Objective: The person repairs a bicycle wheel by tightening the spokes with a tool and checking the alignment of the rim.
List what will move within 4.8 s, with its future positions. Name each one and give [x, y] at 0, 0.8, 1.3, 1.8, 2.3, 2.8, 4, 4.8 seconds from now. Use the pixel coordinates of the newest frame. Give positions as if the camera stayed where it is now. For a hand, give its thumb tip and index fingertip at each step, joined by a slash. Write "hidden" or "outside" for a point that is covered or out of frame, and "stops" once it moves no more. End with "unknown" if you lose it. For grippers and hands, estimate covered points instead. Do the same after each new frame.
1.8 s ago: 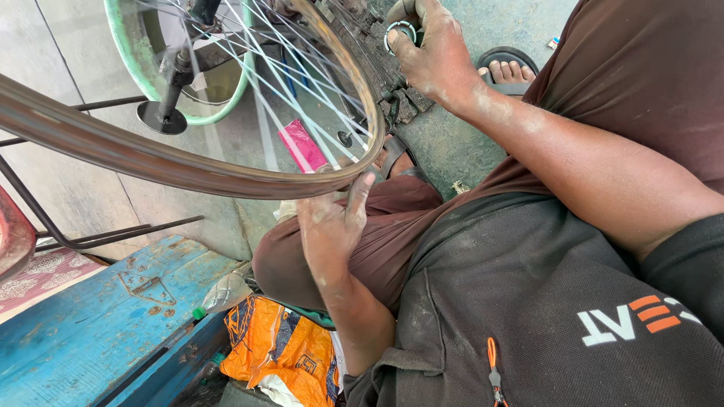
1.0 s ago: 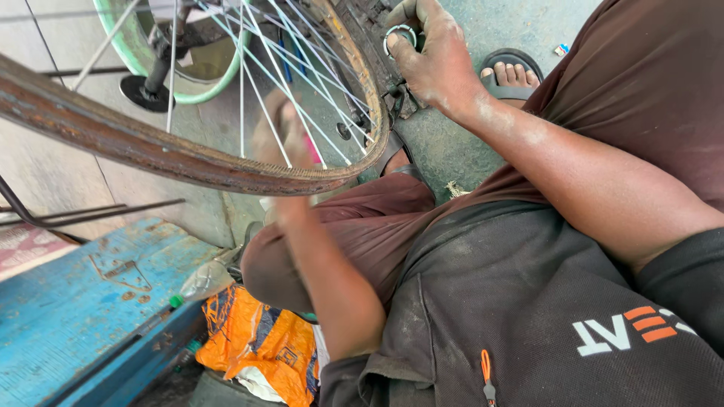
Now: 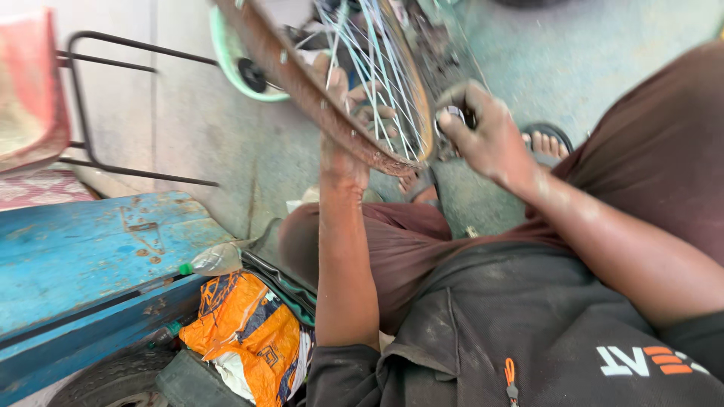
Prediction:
rusty spoked bicycle wheel: [334, 68] [341, 65] [339, 53] [322, 59] [316, 88] [319, 91] [341, 106] [320, 106]
round metal spoke wrench: [450, 121] [439, 173] [452, 138] [476, 80] [474, 77] [433, 119] [447, 97] [419, 134]
left hand: [344, 98]/[363, 81] [333, 97]/[324, 43] [337, 94]/[328, 41] [348, 97]/[323, 64] [404, 111]/[370, 69] [387, 110]/[378, 83] [393, 134]/[388, 117] [390, 116]/[377, 89]
right hand: [443, 115]/[445, 106] [422, 177]/[430, 169] [428, 126]/[432, 125] [477, 68]/[469, 66] [483, 62]/[470, 59] [431, 118]/[429, 105] [449, 102]/[431, 92] [418, 133]/[416, 122]

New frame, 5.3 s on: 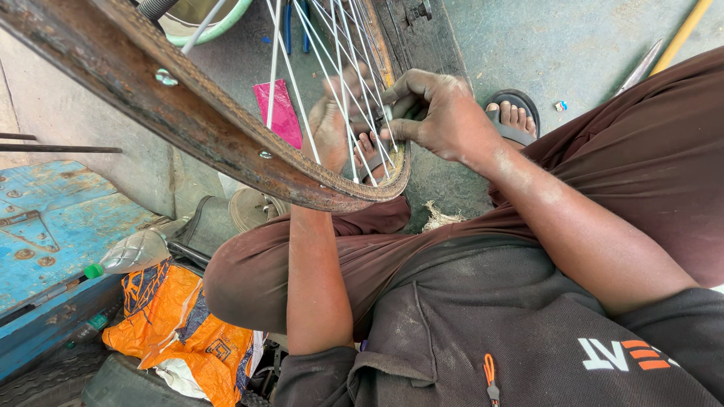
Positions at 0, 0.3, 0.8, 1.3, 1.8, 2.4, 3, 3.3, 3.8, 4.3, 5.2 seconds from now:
rusty spoked bicycle wheel: [260, 70] [260, 67] [259, 67] [253, 62] [242, 40] [244, 54] [244, 51] [247, 57] [247, 56] [237, 42] [243, 45]
round metal spoke wrench: [387, 116] [391, 121] [384, 118] [386, 120] [374, 133] [389, 140] [386, 146] [388, 124] [387, 116] [359, 125] [388, 141]
left hand: [340, 85]/[358, 69] [377, 116]/[382, 96] [406, 120]/[387, 113] [382, 113]/[380, 108] [363, 130]/[366, 108] [377, 144]/[392, 120] [395, 146]/[389, 135] [399, 131]/[388, 122] [404, 116]/[385, 116] [360, 126]/[359, 111] [388, 151]/[387, 120]
right hand: [387, 129]/[391, 103] [392, 119]/[393, 109] [404, 121]/[399, 103] [393, 107]/[403, 104] [416, 138]/[400, 118] [419, 136]/[405, 119] [419, 132]/[404, 119] [416, 135]/[403, 115] [422, 141]/[410, 119] stops

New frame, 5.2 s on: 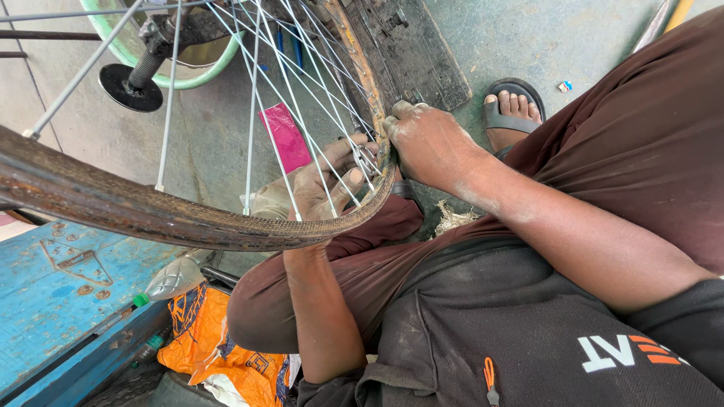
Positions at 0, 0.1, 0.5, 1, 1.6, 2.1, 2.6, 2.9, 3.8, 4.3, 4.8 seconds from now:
rusty spoked bicycle wheel: [221, 90] [220, 90] [219, 88] [215, 92] [221, 81] [223, 87] [224, 85] [225, 86] [227, 85] [221, 99] [242, 132]
round metal spoke wrench: [363, 158] [363, 159] [362, 158] [369, 146] [330, 135] [361, 167] [360, 169] [359, 170] [360, 177] [371, 173] [225, 233]
left hand: [363, 170]/[361, 138] [366, 165]/[362, 137] [365, 162]/[364, 137] [378, 145]/[359, 146] [329, 135]/[323, 123] [368, 161]/[367, 147] [345, 180]/[367, 145] [342, 179]/[361, 150] [359, 189]/[362, 164] [375, 174]/[363, 169] [172, 253]/[191, 210]
right hand: [402, 147]/[395, 130] [402, 145]/[395, 130] [401, 146]/[394, 129] [406, 149]/[394, 129] [407, 159]/[389, 137] [402, 155]/[388, 132] [404, 155]/[389, 133] [403, 159]/[388, 134] [403, 161]/[390, 140] [404, 150]/[390, 131] [418, 216]/[420, 184]

